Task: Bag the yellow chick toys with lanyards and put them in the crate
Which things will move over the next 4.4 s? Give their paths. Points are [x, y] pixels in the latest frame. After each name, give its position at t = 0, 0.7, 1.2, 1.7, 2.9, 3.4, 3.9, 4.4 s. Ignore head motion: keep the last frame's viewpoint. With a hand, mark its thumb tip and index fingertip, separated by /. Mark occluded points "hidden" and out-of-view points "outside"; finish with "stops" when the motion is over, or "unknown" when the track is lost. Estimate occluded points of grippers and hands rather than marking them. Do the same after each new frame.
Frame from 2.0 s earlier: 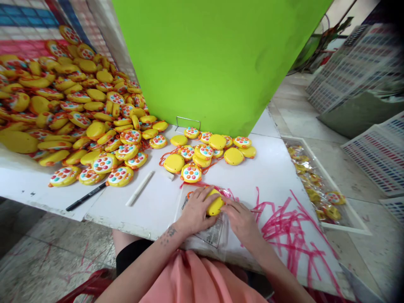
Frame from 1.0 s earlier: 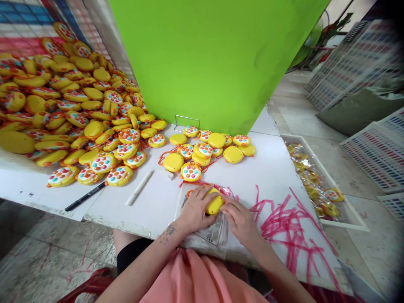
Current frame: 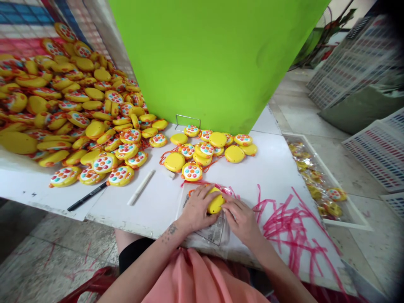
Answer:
yellow chick toy: [215, 202] [215, 202] [215, 202] [215, 203] hidden [217, 198] [237, 187] [245, 178]
thin red tool: [226, 197] [226, 197] [226, 197] [226, 197] [156, 188] stops
right hand: [227, 209]/[221, 207] [227, 209]/[220, 208] [228, 207]/[221, 206] [227, 209]/[220, 208] [163, 218]/[158, 194] [222, 186]/[224, 175] [238, 185]/[242, 174] [250, 178]/[256, 168]

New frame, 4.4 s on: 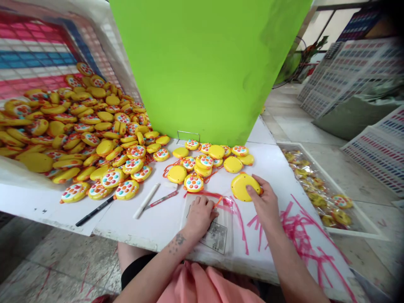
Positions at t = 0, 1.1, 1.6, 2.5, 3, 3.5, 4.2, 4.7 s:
yellow chick toy: [244, 187] [215, 215] [208, 231] [210, 229] [213, 229] [211, 225] [214, 223] [249, 187]
clear plastic bag: [211, 227] [211, 232] [210, 230] [208, 229] [211, 228] [210, 224] [210, 223] [250, 186]
pink seal strip: hidden [212, 255] [208, 208] [207, 202] [219, 195] hidden hidden hidden
left hand: [217, 213]/[214, 208] [212, 211]/[212, 211] [200, 201]/[202, 205] [203, 204]/[204, 203] [205, 205]/[209, 202] [202, 205]/[202, 205] [196, 207]/[196, 210] [199, 205]/[199, 210]
right hand: [248, 186]/[253, 177] [226, 204]/[219, 197] [222, 196]/[217, 186] [210, 202]/[203, 192] [228, 191]/[224, 185] [255, 193]/[251, 186] [230, 204]/[226, 204] [268, 185]/[268, 177]

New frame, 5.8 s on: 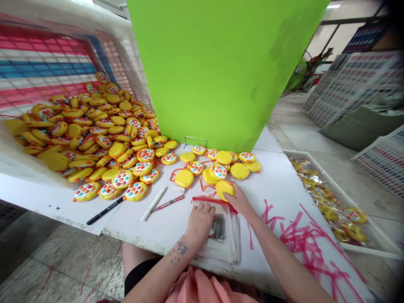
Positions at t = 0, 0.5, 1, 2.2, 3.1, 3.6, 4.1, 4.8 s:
yellow chick toy: [225, 190] [241, 194] [240, 195] [218, 213] [215, 214] [217, 241] [221, 232] [223, 234]
clear plastic bag: [215, 230] [216, 228] [216, 229] [216, 231] [215, 238] [219, 238] [220, 232] [222, 232]
pink seal strip: hidden hidden hidden hidden hidden hidden [221, 206] [250, 201]
left hand: [215, 217]/[214, 213] [216, 213]/[215, 206] [218, 210]/[218, 209] [219, 212]/[218, 212] [215, 219]/[215, 217] [216, 212]/[214, 209] [213, 209]/[209, 213] [211, 209]/[212, 208]
right hand: [224, 192]/[224, 183] [241, 192]/[242, 188] [242, 192]/[242, 187] [213, 198]/[206, 195] [228, 213]/[226, 197] [228, 207]/[229, 194] [234, 204]/[233, 191] [261, 197]/[257, 194]

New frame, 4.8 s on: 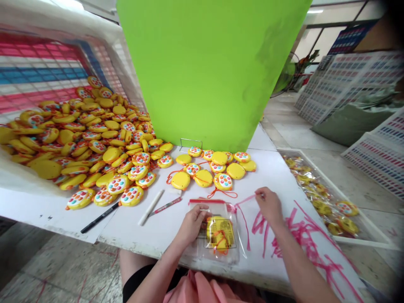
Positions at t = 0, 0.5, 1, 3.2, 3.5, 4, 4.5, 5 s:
yellow chick toy: [223, 181] [223, 181] [223, 181] [233, 181] [225, 186] [216, 184] [228, 193] [216, 194]
clear plastic bag: hidden hidden hidden [216, 212] [215, 228] stops
left hand: [208, 210]/[209, 209] [208, 212]/[207, 215] [204, 210]/[206, 208] [210, 211]/[212, 201] [210, 209]/[214, 208] [212, 213]/[217, 212] [209, 211]/[212, 203] [214, 212]/[216, 210]
right hand: [256, 195]/[252, 193] [248, 194]/[247, 191] [232, 209]/[230, 207] [234, 186]/[233, 175] [227, 190]/[225, 179] [219, 184]/[219, 175] [230, 187]/[227, 181] [218, 187]/[215, 182]

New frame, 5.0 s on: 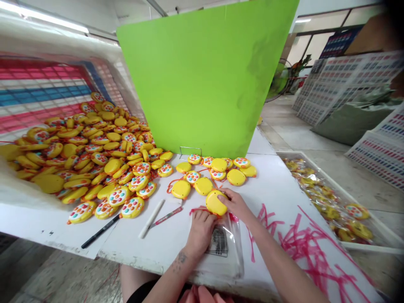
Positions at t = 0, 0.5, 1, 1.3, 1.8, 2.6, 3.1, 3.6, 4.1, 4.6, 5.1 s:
yellow chick toy: [217, 203] [215, 194] [228, 205] [218, 203] [213, 222] [218, 251] [216, 244] [219, 244] [218, 245] [218, 238] [218, 238]
pink seal strip: hidden hidden hidden hidden hidden hidden hidden [216, 210] [232, 208] [245, 206] hidden
left hand: [216, 221]/[218, 219] [213, 221]/[216, 220] [211, 219]/[212, 209] [218, 222]/[218, 223] [213, 219]/[214, 219] [215, 220]/[216, 222] [207, 217]/[207, 221] [211, 221]/[218, 218] [211, 220]/[216, 221] [205, 215]/[207, 215] [207, 217]/[207, 219]
right hand: [218, 196]/[215, 191] [221, 188]/[219, 181] [231, 194]/[226, 190] [221, 195]/[218, 190] [207, 206]/[204, 210] [223, 210]/[218, 200] [227, 209]/[222, 198] [222, 205]/[214, 197] [213, 213]/[202, 203] [259, 200]/[255, 199] [248, 200]/[245, 198]

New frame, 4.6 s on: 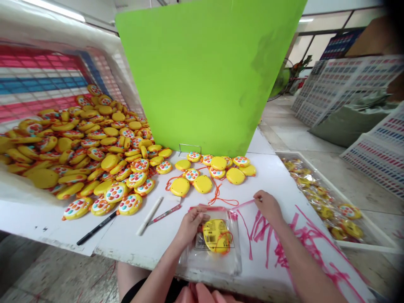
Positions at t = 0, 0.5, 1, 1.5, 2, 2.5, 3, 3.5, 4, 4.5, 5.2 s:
yellow chick toy: [217, 236] [217, 235] [217, 234] [217, 235] [295, 161] hidden hidden hidden hidden hidden hidden
yellow chick toy: [203, 183] [203, 183] [203, 183] [203, 183] [203, 183] [201, 184] [216, 184] [238, 193] [219, 201] [220, 190] [225, 201]
clear plastic bag: [216, 234] [217, 234] [217, 235] [217, 235] [296, 161] hidden hidden hidden hidden hidden hidden
left hand: [204, 212]/[206, 212] [206, 214]/[206, 217] [204, 215]/[208, 212] [203, 214]/[201, 224] [207, 214]/[205, 223] [207, 215]/[205, 224] [210, 224]/[211, 218] [214, 221]/[212, 215] [214, 219]/[208, 204] [215, 219]/[216, 212] [214, 218]/[213, 210]
right hand: [257, 198]/[253, 198] [247, 198]/[244, 196] [232, 215]/[230, 209] [230, 210]/[227, 208] [287, 184]/[300, 175] [203, 185]/[203, 172] [214, 185]/[219, 176] [242, 189]/[242, 179] [224, 200]/[222, 189] [226, 188]/[229, 182] [233, 197]/[232, 190]

